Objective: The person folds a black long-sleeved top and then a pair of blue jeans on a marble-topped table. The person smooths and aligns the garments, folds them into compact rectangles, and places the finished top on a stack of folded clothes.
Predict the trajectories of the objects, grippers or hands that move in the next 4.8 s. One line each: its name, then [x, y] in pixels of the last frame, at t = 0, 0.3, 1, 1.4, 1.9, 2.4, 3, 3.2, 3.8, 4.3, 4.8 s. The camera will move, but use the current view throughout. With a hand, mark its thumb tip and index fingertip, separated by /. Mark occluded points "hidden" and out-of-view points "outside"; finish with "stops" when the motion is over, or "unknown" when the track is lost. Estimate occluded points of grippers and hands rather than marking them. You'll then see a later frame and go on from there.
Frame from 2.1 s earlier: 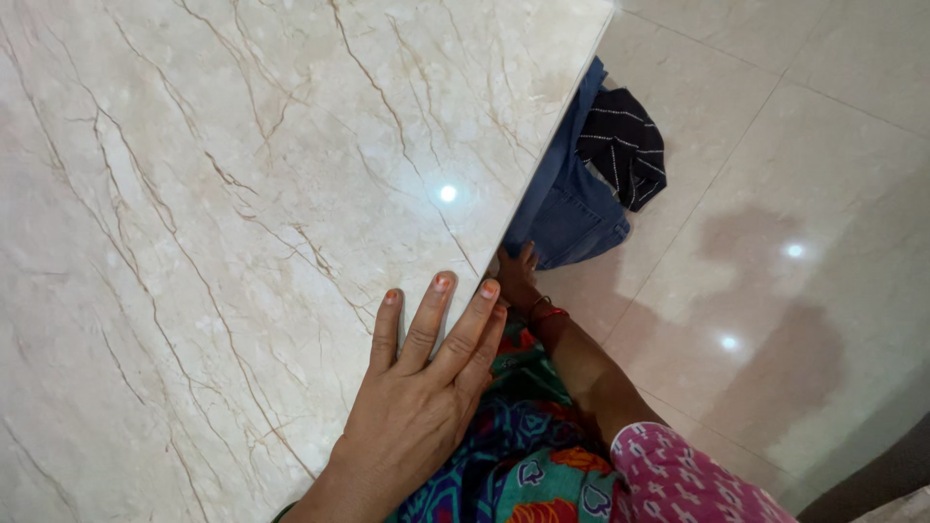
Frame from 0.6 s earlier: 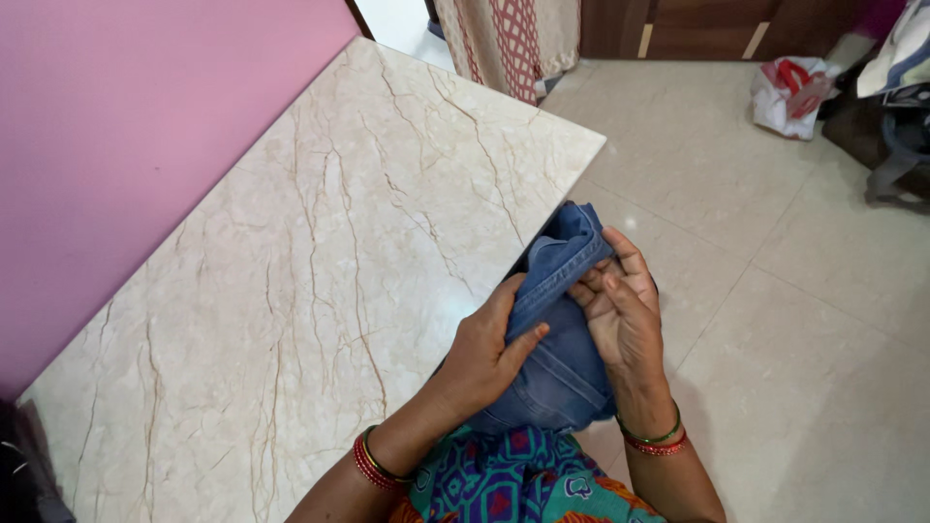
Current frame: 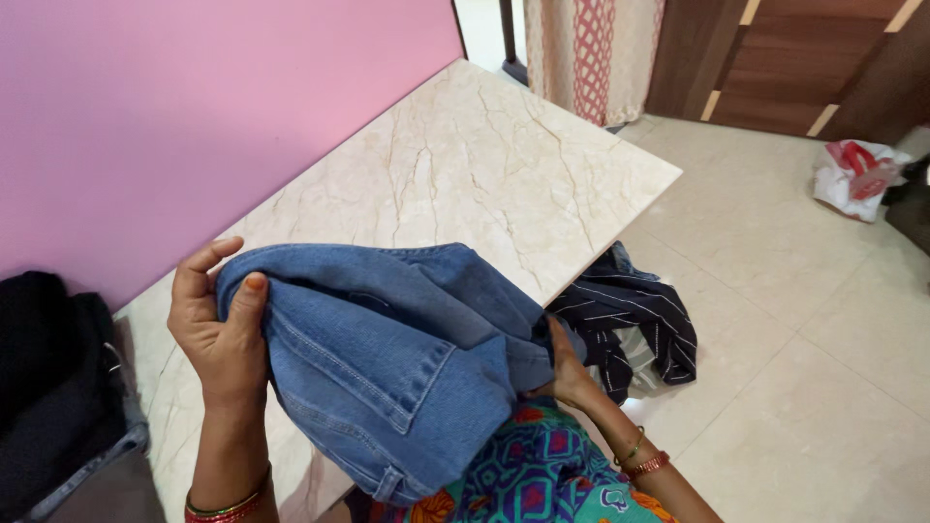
blue jeans: [407, 356] [399, 372] [362, 321] [366, 315] [362, 277] [340, 260] [360, 251] [364, 246] [367, 283] [402, 278] [392, 280]
left hand: [262, 272]/[241, 245] [250, 308]/[235, 289] [202, 390]/[156, 362] outside/[251, 456] [230, 433]/[232, 401] [164, 301]/[138, 273] [306, 360]/[266, 312] [336, 393]/[278, 321] [322, 426]/[321, 424] [335, 487]/[352, 461] [226, 362]/[152, 340]
right hand: [531, 391]/[553, 316] [540, 349]/[539, 333] [503, 210]/[490, 171] [505, 239]/[498, 205] [441, 295]/[408, 248] [322, 159]/[316, 157] [286, 319]/[274, 294] [305, 307]/[290, 288] [281, 344]/[274, 313] [292, 271]/[282, 250] [280, 310]/[264, 271]

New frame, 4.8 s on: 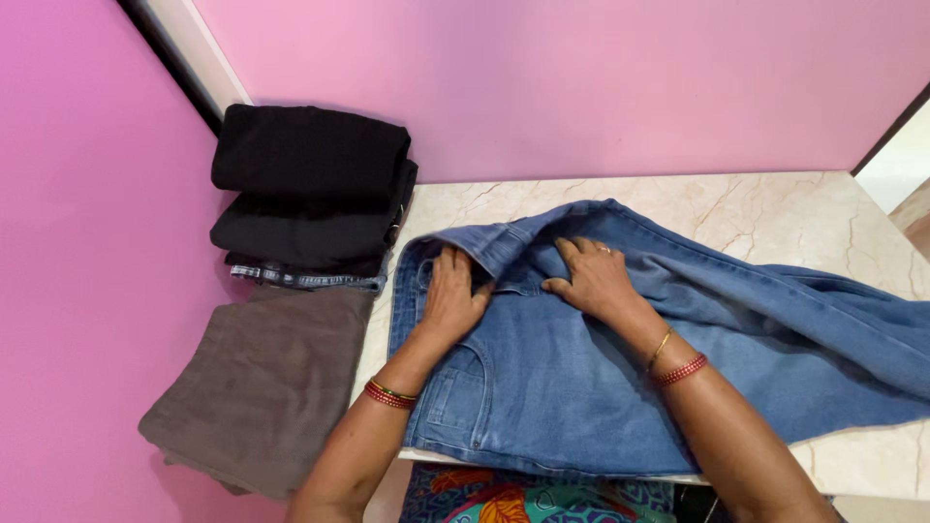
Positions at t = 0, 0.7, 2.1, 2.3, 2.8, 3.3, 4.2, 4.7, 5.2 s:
blue jeans: [668, 334] [634, 344] [641, 328] [627, 324] [644, 309] [639, 307] [649, 325] [643, 326] [652, 337]
left hand: [494, 287]/[470, 235] [478, 272]/[448, 231] [536, 268]/[519, 218] [510, 255]/[504, 216] [493, 252]/[490, 228] [513, 262]/[504, 234] [496, 240]/[493, 237] [548, 282]/[541, 262] [536, 267]/[530, 259]
right hand: [548, 278]/[560, 240] [575, 242]/[593, 224] [633, 199]/[647, 194] [615, 138]/[620, 132] [523, 281]/[532, 249] [521, 288]/[530, 249] [640, 273]/[645, 235] [615, 244]/[626, 236] [627, 229]/[640, 238]

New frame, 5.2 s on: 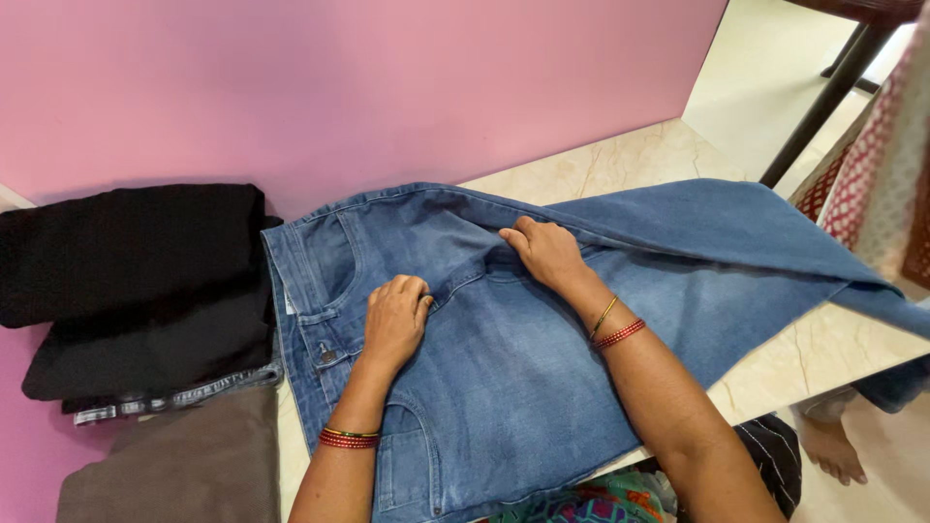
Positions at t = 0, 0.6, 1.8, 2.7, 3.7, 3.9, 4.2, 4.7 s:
blue jeans: [559, 327] [555, 325] [560, 313] [551, 321] [554, 316] [553, 328] [557, 307] [549, 312]
left hand: [432, 298]/[424, 291] [438, 303]/[426, 286] [464, 317]/[421, 271] [445, 313]/[426, 273] [444, 315]/[430, 303] [440, 316]/[425, 307] [418, 324]/[401, 316] [420, 312]/[381, 276]
right hand: [504, 233]/[519, 236] [514, 246]/[548, 184] [503, 253]/[501, 225] [510, 261]/[503, 250] [546, 235]/[544, 232] [490, 273]/[497, 255] [461, 315]/[476, 304] [507, 258]/[517, 230]

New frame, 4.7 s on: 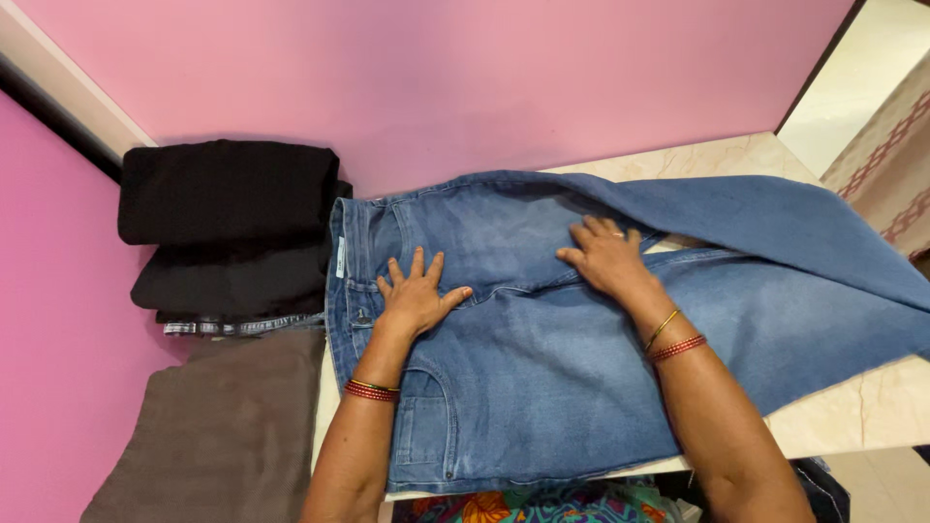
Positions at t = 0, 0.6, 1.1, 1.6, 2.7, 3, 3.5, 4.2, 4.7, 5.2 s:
blue jeans: [596, 312] [598, 320] [599, 291] [572, 280] [581, 301] [590, 319] [609, 320] [609, 316] [600, 312] [623, 312]
left hand: [469, 293]/[437, 256] [475, 328]/[443, 277] [474, 299]/[441, 255] [482, 388]/[458, 320] [375, 453]/[381, 431] [366, 458]/[372, 436] [487, 422]/[477, 353] [528, 414]/[527, 345] [557, 379]/[557, 319] [619, 342]/[615, 292]
right hand: [561, 253]/[575, 227] [586, 278]/[601, 237] [581, 251]/[595, 210] [575, 313]/[583, 262] [741, 372]/[738, 358] [780, 426]/[773, 412] [567, 413]/[570, 355] [735, 314]/[751, 281] [780, 300]/[809, 266] [687, 321]/[708, 277]

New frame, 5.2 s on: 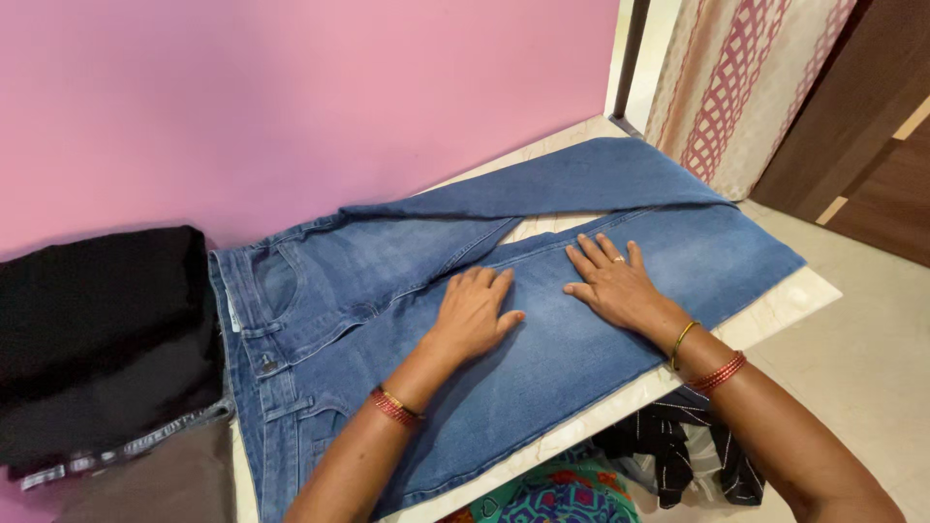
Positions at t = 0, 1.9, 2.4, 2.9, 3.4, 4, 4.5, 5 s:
blue jeans: [516, 291] [483, 305] [508, 324] [518, 320] [511, 304] [507, 302] [494, 293] [490, 299]
left hand: [520, 318]/[506, 275] [301, 425]/[254, 399] [310, 464]/[263, 419] [474, 302]/[457, 265] [466, 284]/[455, 259] [442, 272]/[438, 244] [444, 267]/[436, 243] [444, 269]/[424, 244]

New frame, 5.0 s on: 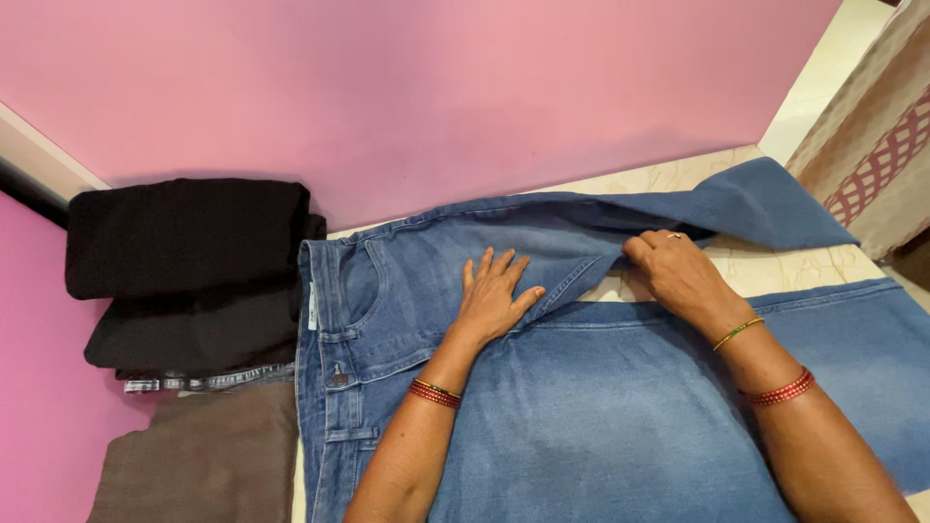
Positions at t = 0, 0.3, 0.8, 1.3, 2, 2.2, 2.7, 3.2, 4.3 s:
blue jeans: [589, 341] [588, 339] [588, 343] [589, 342] [596, 335] [598, 337] [599, 336] [602, 332] [625, 323]
left hand: [542, 292]/[524, 258] [547, 315]/[525, 262] [547, 323]/[529, 266] [545, 340]/[536, 272] [581, 264]/[564, 225] [578, 267]/[562, 228] [571, 264]/[542, 200] [556, 238]/[547, 226] [624, 296]/[608, 270]
right hand: [642, 264]/[634, 255] [638, 273]/[633, 264] [649, 275]/[645, 270] [588, 276]/[593, 243] [616, 266]/[636, 228] [633, 252]/[658, 212] [781, 223]/[775, 213] [859, 210]/[884, 202] [735, 244]/[730, 224]

